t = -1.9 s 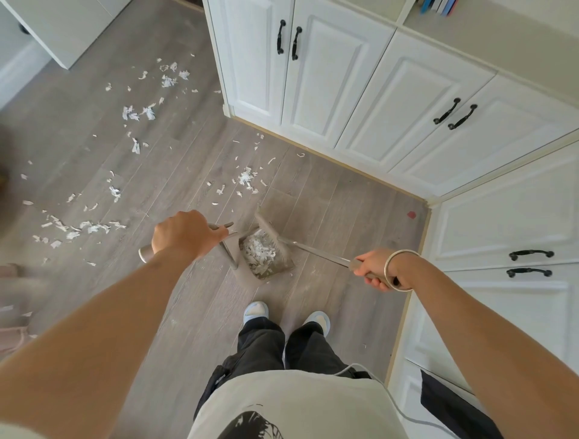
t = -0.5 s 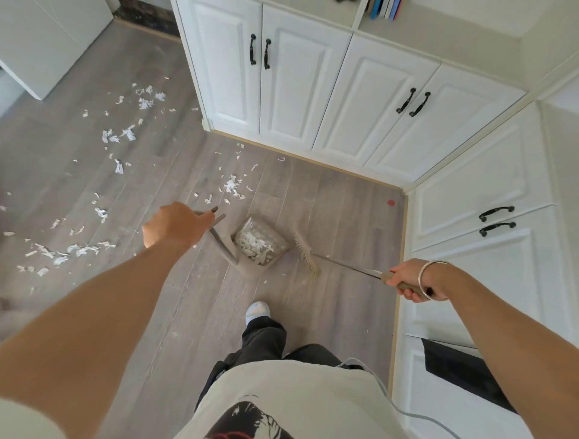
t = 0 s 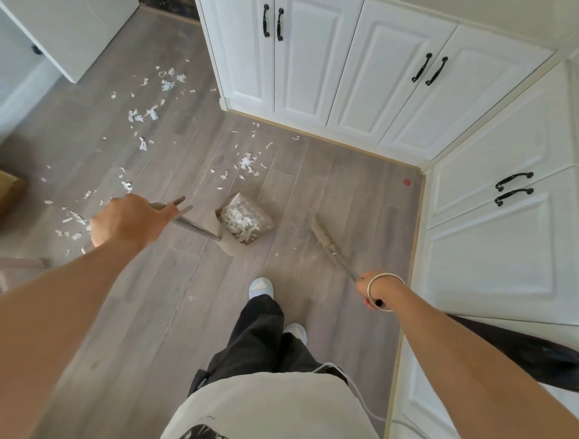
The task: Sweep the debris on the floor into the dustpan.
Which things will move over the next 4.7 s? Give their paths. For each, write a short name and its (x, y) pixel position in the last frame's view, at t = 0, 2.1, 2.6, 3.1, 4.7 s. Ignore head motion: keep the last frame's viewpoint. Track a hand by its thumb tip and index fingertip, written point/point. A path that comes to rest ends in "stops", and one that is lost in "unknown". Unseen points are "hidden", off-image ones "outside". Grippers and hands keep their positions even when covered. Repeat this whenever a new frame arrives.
long-handled beige dustpan: (240, 222) (214, 225) (264, 260) (245, 250) (146, 327)
beige broom with metal handle: (334, 253) hidden hidden (304, 353) outside
left hand: (176, 203)/(153, 229) (175, 176)/(151, 189) (222, 210)/(196, 218) (224, 196)/(189, 200) (126, 257)/(115, 241)

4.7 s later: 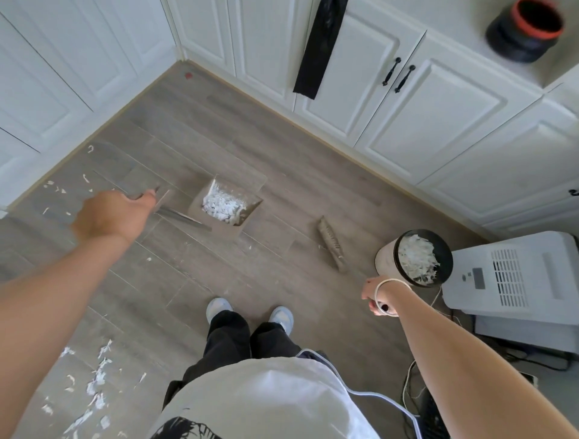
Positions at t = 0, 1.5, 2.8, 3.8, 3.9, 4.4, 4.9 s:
long-handled beige dustpan: (223, 205) outside outside outside outside outside outside
beige broom with metal handle: (337, 253) (72, 247) (56, 255) (7, 267) (13, 263) outside outside
left hand: (151, 187)/(130, 213) outside outside outside outside outside outside
right hand: (363, 290)/(366, 287) (128, 272)/(123, 268) (106, 272)/(94, 267) (49, 295)/(37, 292) (44, 291)/(32, 290) (2, 293)/outside (26, 169)/(15, 163)

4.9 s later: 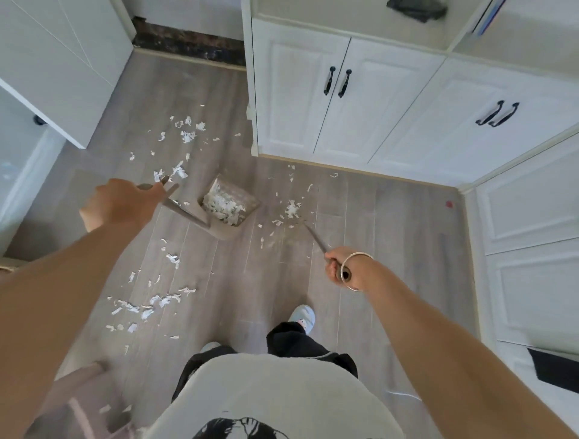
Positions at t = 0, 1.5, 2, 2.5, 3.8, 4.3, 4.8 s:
long-handled beige dustpan: (225, 207) (230, 152) (278, 138) (265, 147) (261, 172) (260, 168) (265, 178)
beige broom with metal handle: (311, 233) (345, 174) (359, 148) (337, 150) (302, 157) (344, 134) (322, 161)
left hand: (159, 186)/(153, 204) (156, 134)/(145, 163) (208, 134)/(205, 164) (198, 147)/(197, 177) (191, 175)/(194, 198) (193, 167)/(191, 196) (197, 183)/(197, 210)
right hand: (327, 263)/(330, 261) (366, 214)/(367, 216) (382, 172)/(383, 174) (361, 172)/(361, 177) (350, 151)/(342, 154) (382, 142)/(380, 147) (361, 164)/(350, 166)

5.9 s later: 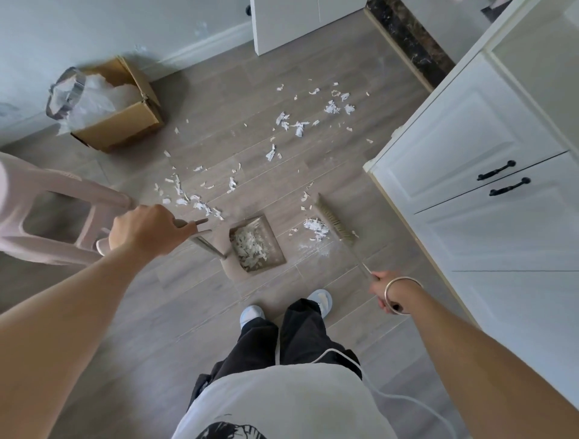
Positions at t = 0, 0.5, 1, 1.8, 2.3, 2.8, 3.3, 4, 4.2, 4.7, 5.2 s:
long-handled beige dustpan: (252, 247) (252, 253) (248, 253) (243, 259) (238, 261) (229, 264) (218, 269) (211, 273) (216, 277) (197, 329) (223, 316)
beige broom with metal handle: (345, 238) (338, 236) (355, 256) (302, 244) (279, 264) (300, 256) (273, 266) (325, 284) (319, 293) (306, 291) (326, 332)
left hand: (195, 220)/(167, 240) (202, 224)/(174, 241) (200, 230)/(173, 251) (206, 231)/(180, 249) (206, 230)/(180, 246) (199, 233)/(176, 252) (194, 238)/(169, 259) (133, 272)/(123, 307) (133, 301)/(119, 331) (106, 368)/(100, 390) (139, 342)/(130, 374)
right hand: (375, 284)/(371, 271) (380, 286)/(374, 275) (368, 301)/(363, 292) (346, 282)/(340, 278) (323, 304)/(319, 287) (333, 296)/(329, 284) (340, 307)/(336, 288) (349, 313)/(352, 319) (347, 321)/(350, 324) (397, 300)/(387, 296) (403, 288)/(422, 286)

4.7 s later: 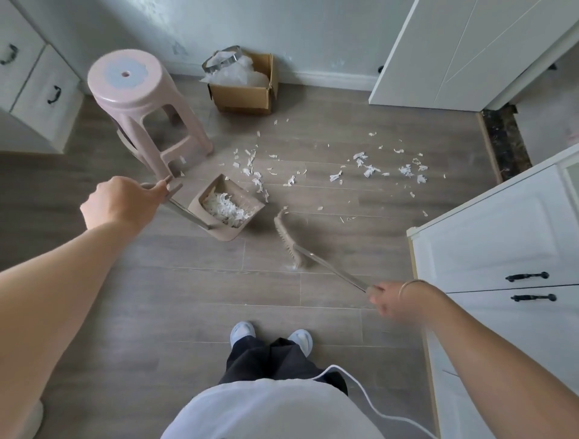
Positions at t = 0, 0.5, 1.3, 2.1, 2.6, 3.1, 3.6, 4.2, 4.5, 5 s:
long-handled beige dustpan: (224, 207) (243, 216) (302, 186) (273, 201) (268, 204) (195, 198) (105, 182) (108, 160) (104, 158) (79, 176)
beige broom with metal handle: (306, 253) (302, 294) (376, 198) (340, 231) (350, 184) (251, 175) (171, 150) (147, 132) (156, 131) (177, 146)
left hand: (167, 179)/(150, 197) (190, 185)/(168, 206) (250, 174)/(235, 203) (216, 195)/(200, 223) (206, 202)/(194, 227) (116, 207)/(118, 237) (24, 185)/(28, 211) (25, 172)/(25, 193) (25, 169)/(22, 189) outside
right hand: (374, 300)/(368, 296) (384, 296)/(401, 302) (439, 197)/(438, 200) (398, 217)/(409, 225) (401, 189)/(415, 194) (313, 182)/(324, 182) (223, 159)/(232, 163) (202, 139)/(212, 146) (202, 137)/(209, 141) (224, 156)/(232, 158)

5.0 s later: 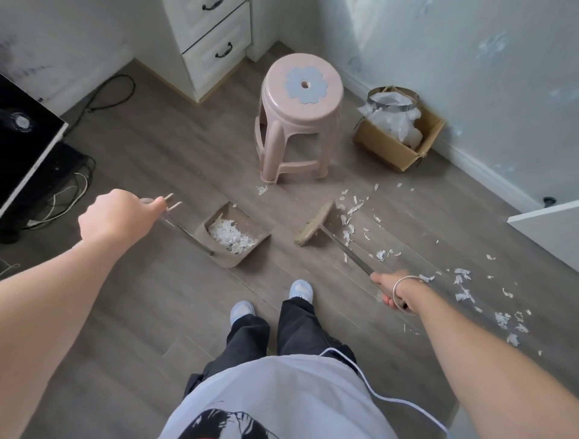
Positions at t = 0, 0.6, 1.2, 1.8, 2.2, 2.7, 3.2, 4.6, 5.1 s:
long-handled beige dustpan: (231, 235) (169, 240) (178, 225) (263, 218) (318, 202) (365, 188) (411, 183) (431, 143) (450, 137)
beige broom with metal handle: (328, 233) (236, 217) (280, 225) (382, 265) (389, 203) (400, 194) (450, 237) hidden (467, 182)
left hand: (165, 202)/(155, 216) (85, 219)/(66, 247) (98, 200)/(75, 223) (210, 164)/(189, 179) (266, 152)/(245, 165) (324, 147)/(300, 162) (383, 129)/(356, 132) (399, 93)/(374, 96) (431, 85)/(410, 75)
right hand: (374, 282)/(381, 292) (300, 234)/(311, 241) (340, 260)/(334, 263) (429, 320)/(437, 339) (427, 256)/(430, 262) (433, 234)/(433, 235) (489, 291)/(481, 308) unknown

